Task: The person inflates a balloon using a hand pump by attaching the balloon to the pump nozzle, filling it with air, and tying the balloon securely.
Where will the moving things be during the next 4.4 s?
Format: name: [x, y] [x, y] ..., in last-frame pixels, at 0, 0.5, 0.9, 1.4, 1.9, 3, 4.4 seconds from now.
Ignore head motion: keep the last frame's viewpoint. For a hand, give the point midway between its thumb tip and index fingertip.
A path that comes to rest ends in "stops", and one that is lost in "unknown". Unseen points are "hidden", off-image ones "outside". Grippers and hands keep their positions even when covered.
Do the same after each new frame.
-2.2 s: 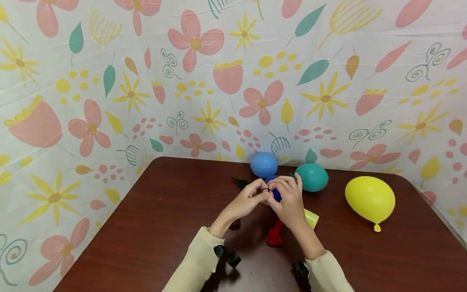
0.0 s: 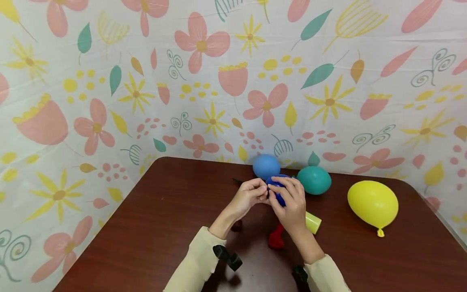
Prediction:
dark blue balloon: [279, 189] [281, 189] [277, 198] [277, 195] [276, 200] [267, 168] [268, 189]

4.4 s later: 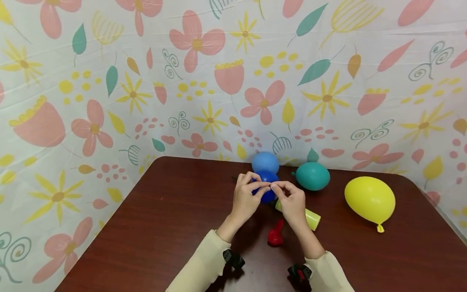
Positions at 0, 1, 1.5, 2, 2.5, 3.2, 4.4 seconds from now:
dark blue balloon: [266, 187] [279, 198] [283, 209] [283, 210] [282, 207] [276, 205] [294, 188]
left hand: [278, 186] [277, 186] [262, 177] [249, 171] [273, 184] [276, 187] [247, 210]
right hand: [279, 184] [275, 188] [275, 192] [278, 192] [276, 191] [278, 188] [321, 179]

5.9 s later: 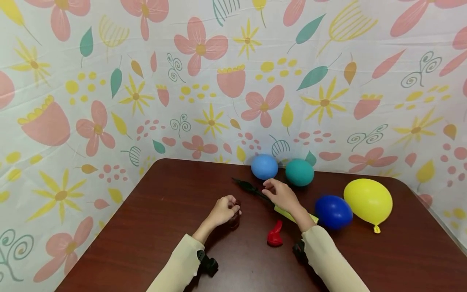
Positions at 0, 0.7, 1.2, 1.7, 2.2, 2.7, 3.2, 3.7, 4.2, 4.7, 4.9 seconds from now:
yellow and black hand pump: [282, 208] [288, 208] [279, 196] [271, 191] [277, 189] [278, 193] [278, 194] [284, 191] [293, 198] stops
brown uninflated balloon: [234, 219] [235, 214] [234, 207] [236, 199] [241, 198] [245, 198] [245, 197] [239, 196] [239, 190] [242, 192] [243, 194]
left hand: [246, 207] [247, 201] [246, 194] [248, 186] [253, 185] [256, 184] [257, 183] [253, 180] [256, 186] [259, 190] [260, 193]
right hand: [271, 188] [261, 188] [264, 171] [266, 160] [281, 165] [283, 179] [282, 182] [284, 189] [290, 195] stops

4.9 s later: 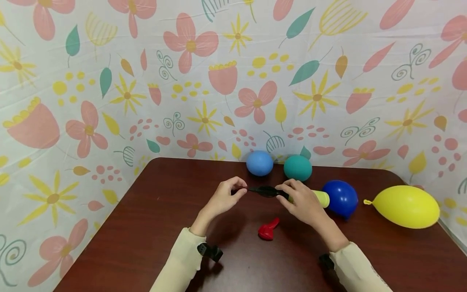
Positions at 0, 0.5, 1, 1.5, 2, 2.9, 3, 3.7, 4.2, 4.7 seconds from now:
yellow and black hand pump: [289, 195] [287, 195] [287, 194] [286, 195] [285, 196] [285, 198] [284, 198] [282, 199] [275, 203] [271, 205]
brown uninflated balloon: [236, 191] [237, 193] [238, 193] [239, 193] [239, 194] [236, 182] [236, 184] [237, 175] stops
left hand: [255, 190] [256, 192] [257, 191] [259, 191] [259, 191] [253, 180] [255, 182] [256, 182] [253, 179] [249, 175]
right hand: [284, 193] [283, 194] [282, 194] [281, 194] [279, 195] [280, 194] [280, 192] [277, 194] [269, 197] [265, 197]

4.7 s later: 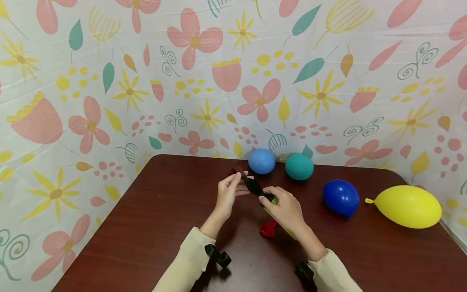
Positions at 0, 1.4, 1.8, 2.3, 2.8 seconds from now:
yellow and black hand pump: [274, 204] [268, 214] stops

